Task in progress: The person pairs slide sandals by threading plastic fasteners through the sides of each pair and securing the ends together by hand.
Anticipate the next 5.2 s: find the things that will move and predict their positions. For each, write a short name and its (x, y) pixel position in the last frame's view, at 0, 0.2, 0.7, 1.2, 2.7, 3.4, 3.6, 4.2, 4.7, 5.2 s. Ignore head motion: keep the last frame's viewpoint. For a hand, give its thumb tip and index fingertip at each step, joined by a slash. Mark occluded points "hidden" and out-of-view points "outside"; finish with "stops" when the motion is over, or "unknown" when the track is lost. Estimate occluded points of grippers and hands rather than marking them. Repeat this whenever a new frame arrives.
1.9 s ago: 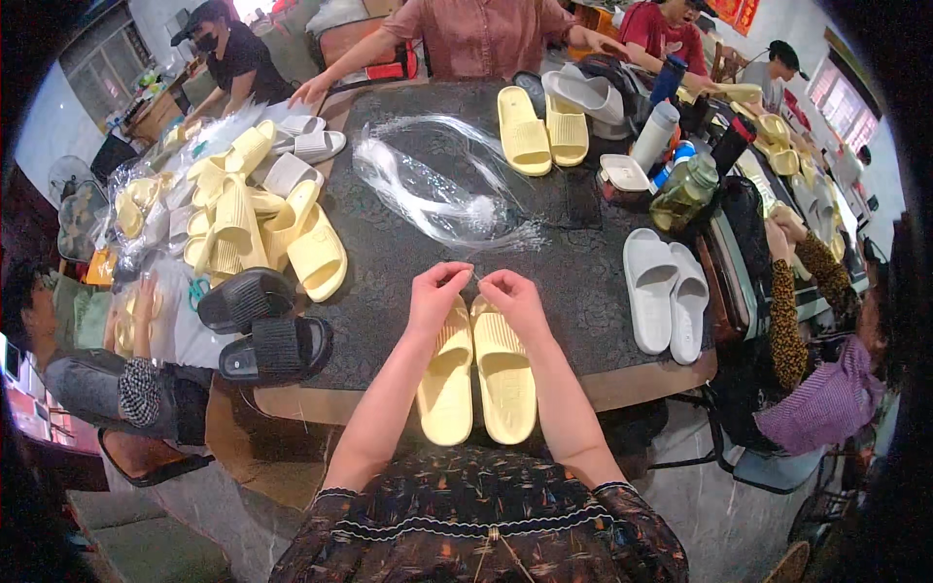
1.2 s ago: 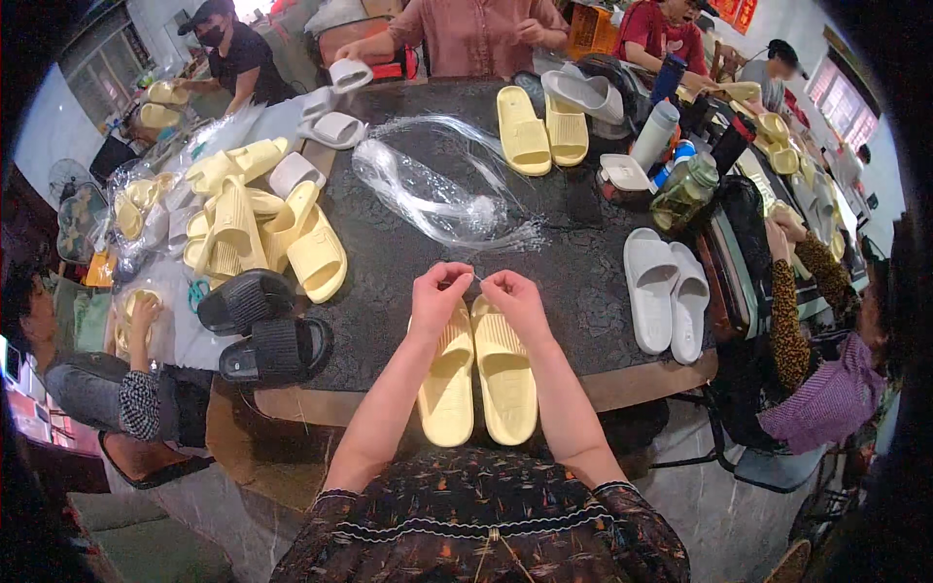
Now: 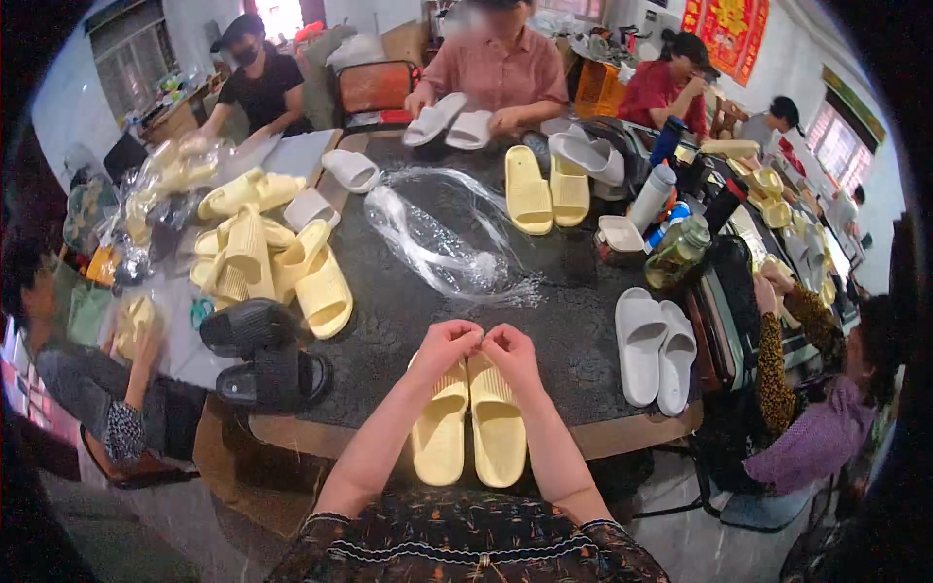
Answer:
yellow slide sandal: (440, 420) (440, 420) (440, 420) (440, 420) (440, 420) (440, 420) (440, 420) (511, 423) (611, 365) (619, 345)
yellow slide sandal: (497, 420) (497, 420) (497, 420) (497, 420) (497, 420) (501, 406) (499, 397) (546, 367) (657, 336) (674, 354)
black slide sandal: (248, 326) (248, 326) (248, 326) (248, 326) (248, 326) (248, 326) (256, 323) (390, 389) (405, 379) (413, 377)
black slide sandal: (273, 380) (273, 380) (273, 380) (273, 380) (273, 380) (273, 380) (273, 380) (453, 371) (498, 417) (498, 417)
left hand: (481, 334)/(485, 336) (493, 333)/(496, 336) (489, 330)/(492, 335) (495, 335)/(497, 336) (485, 326)/(486, 324) (252, 380)/(225, 345) (274, 351)/(238, 318) (413, 368)/(395, 339) (404, 380)/(393, 350) (412, 381)/(397, 338)
right hand: (484, 343)/(487, 343) (492, 341)/(494, 342) (496, 340)/(498, 340) (496, 337)/(497, 338) (496, 332)/(497, 331) (499, 448)/(507, 428) (473, 425)/(499, 419) (536, 406)/(546, 401) (641, 363)/(649, 370) (552, 367)/(563, 341)

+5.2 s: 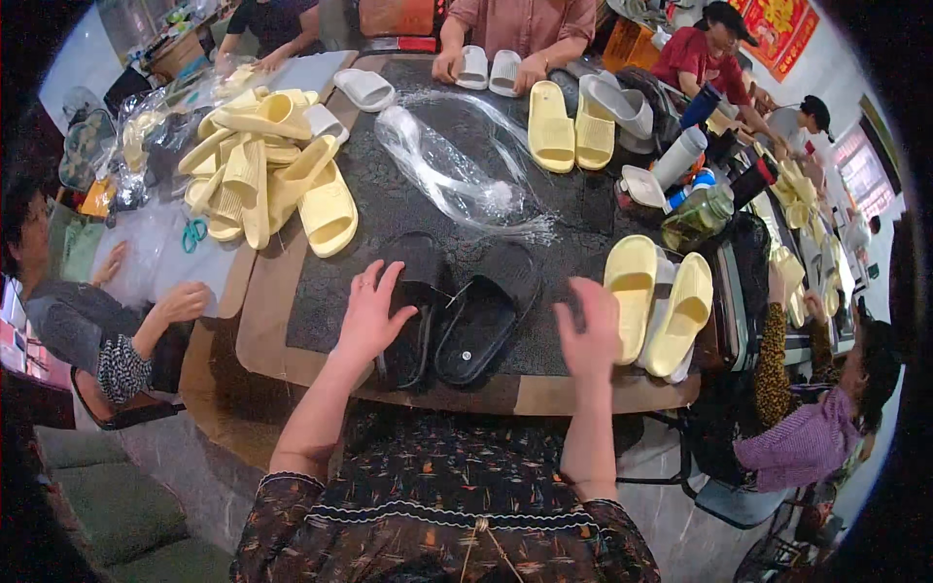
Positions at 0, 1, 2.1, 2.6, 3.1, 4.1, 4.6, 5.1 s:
black slide sandal: (411, 306) (448, 351) stops
black slide sandal: (488, 313) (488, 313) (488, 313) (488, 313) (488, 313) (502, 342) (517, 319) (507, 319)
left hand: (409, 311)/(398, 264) (494, 291)/(493, 271) (475, 286)/(475, 285) (473, 284)/(473, 282) (475, 289)/(477, 287) (476, 282)/(473, 275) outside outside
right hand: (560, 309)/(575, 282) (498, 285)/(501, 279) (495, 292)/(500, 277) (495, 292)/(501, 277) (495, 295)/(500, 281) (477, 351)/(498, 347) (468, 329)/(491, 329) (470, 328)/(493, 331)

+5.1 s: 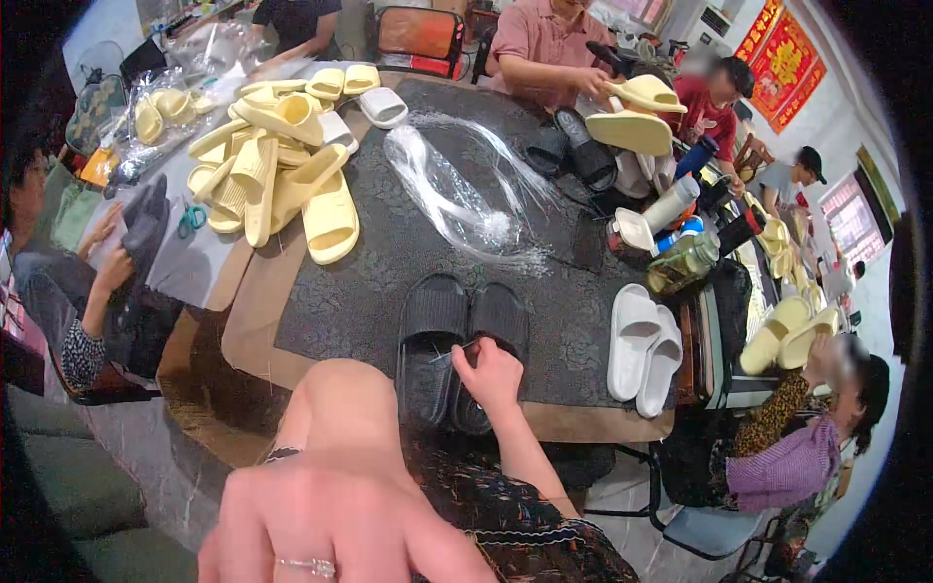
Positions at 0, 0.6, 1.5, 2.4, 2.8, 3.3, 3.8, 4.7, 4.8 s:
black slide sandal: (430, 347) (430, 347) (430, 347) (452, 367) (567, 357) (651, 320) (620, 322) stops
black slide sandal: (493, 343) (494, 341) (494, 344) (513, 347) (613, 341) (696, 322) (681, 341) stops
black slide sandal: hidden hidden hidden (247, 236) (247, 236) (255, 234) (312, 251) (435, 331) (432, 338)
black slide sandal: hidden hidden hidden (248, 307) (248, 307) (248, 307) (326, 326) (475, 374) (473, 374)
left hand: outside outside/(300, 574) outside/(310, 571) (397, 200)/(389, 171) (379, 245)/(362, 199) (250, 273)/(231, 257) (271, 299)/(275, 280) (428, 371)/(435, 351) (422, 356)/(424, 333)
right hand: (457, 348)/(478, 353) (458, 348)/(479, 352) (456, 349)/(477, 353) (481, 362)/(497, 365) (603, 362)/(612, 367) (678, 326)/(687, 333) (615, 350)/(640, 338) (497, 384)/(524, 333) (498, 380)/(517, 335)

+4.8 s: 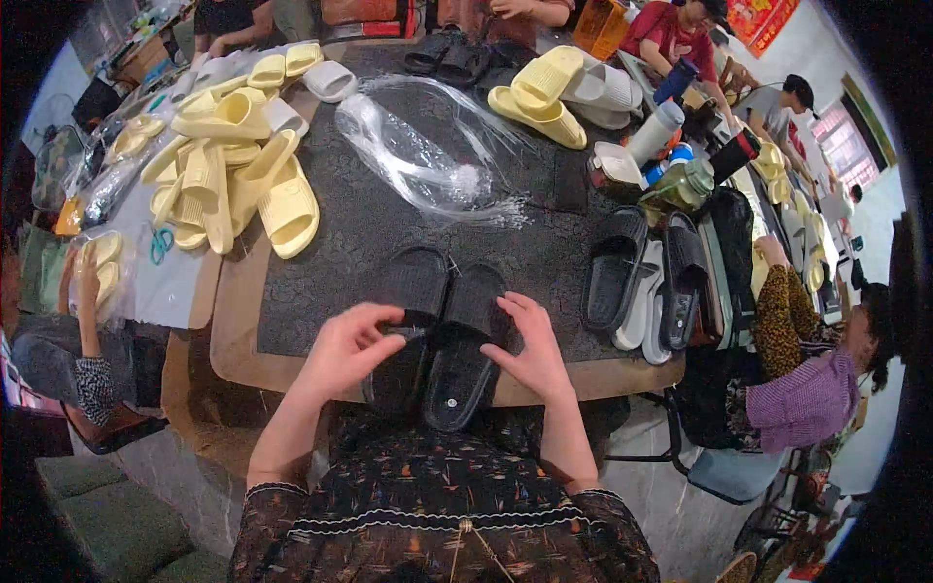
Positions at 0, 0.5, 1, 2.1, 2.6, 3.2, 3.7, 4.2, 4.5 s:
black slide sandal: (407, 321) (402, 342) stops
left hand: (400, 342)/(399, 316) (445, 263)/(447, 254) (432, 231)/(432, 233) (436, 238)/(433, 240) (441, 246)/(437, 245) (440, 240)/(437, 241) (442, 243)/(440, 243) (461, 242)/(458, 240) (450, 244)/(447, 244)
right hand: (489, 351)/(501, 300) (494, 338)/(496, 298) (469, 265)/(481, 243) (461, 243)/(463, 245) (454, 251)/(456, 252) (459, 246)/(460, 246) (463, 247)/(464, 246) stops

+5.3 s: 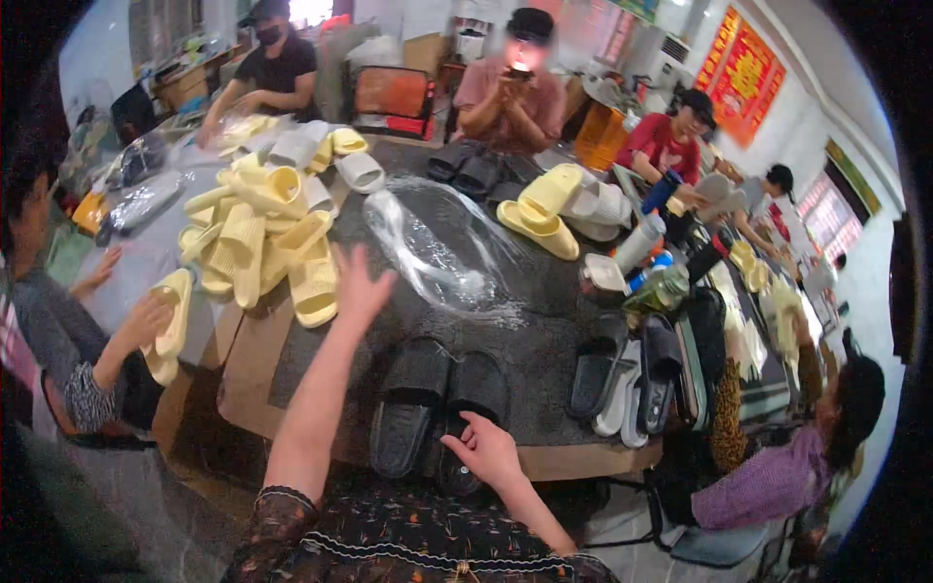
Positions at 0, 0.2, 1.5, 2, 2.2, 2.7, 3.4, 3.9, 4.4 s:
black slide sandal: (408, 405) (408, 405) (619, 352) (607, 359) (607, 359) (607, 359) (607, 359) (607, 359) hidden
black slide sandal: (472, 411) (477, 412) (676, 373) (660, 376) (660, 376) (660, 376) (660, 376) (660, 376) hidden
yellow slide sandal: (312, 280) (319, 276) (406, 432) (405, 431) (406, 430) (405, 433) (423, 406) stops
yellow slide sandal: (296, 245) (296, 245) (394, 335) (391, 337) (391, 337) (387, 339) (488, 418) (477, 415) (479, 422)
left hand: (389, 274)/(361, 244) (343, 272)/(316, 253) (395, 441)/(388, 437) (406, 450)/(398, 446) (410, 448)/(403, 444) (413, 449)/(409, 445) (425, 419)/(429, 414) (437, 391)/(432, 385) (484, 344)/(481, 342)
right hand: (446, 439)/(462, 420) (428, 422)/(462, 421) (593, 361)/(611, 359) (604, 375)/(609, 365) (586, 377)/(589, 371) (400, 355)/(395, 335) (469, 429)/(476, 428) (493, 396)/(497, 397) (499, 344)/(506, 338)

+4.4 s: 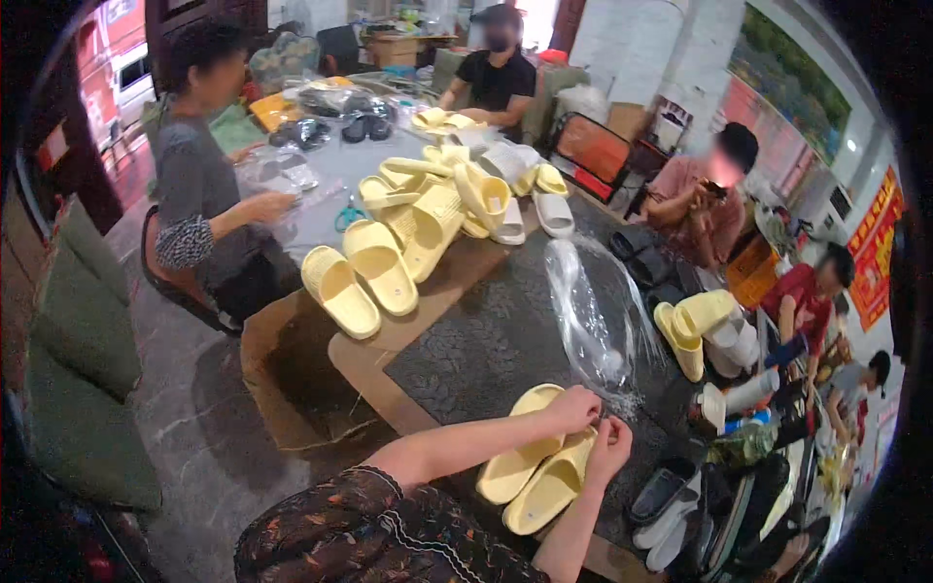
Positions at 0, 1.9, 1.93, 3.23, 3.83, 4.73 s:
yellow slide sandal: (554, 482) (554, 482) (554, 482) (567, 454) stops
yellow slide sandal: (380, 267) (380, 267) (380, 267) (380, 267) (381, 265) (441, 321)
yellow slide sandal: (340, 291) (340, 291) (340, 291) (340, 291) (340, 291) (386, 313)
left hand: (592, 415)/(590, 412) (602, 399)/(599, 397) (602, 402)/(599, 399) (598, 384)/(598, 381) (401, 303)/(382, 281) (437, 342)/(414, 320)
right hand: (605, 421)/(612, 418) (603, 421)/(602, 422) (603, 421)/(602, 422) (548, 445)/(560, 450) stops

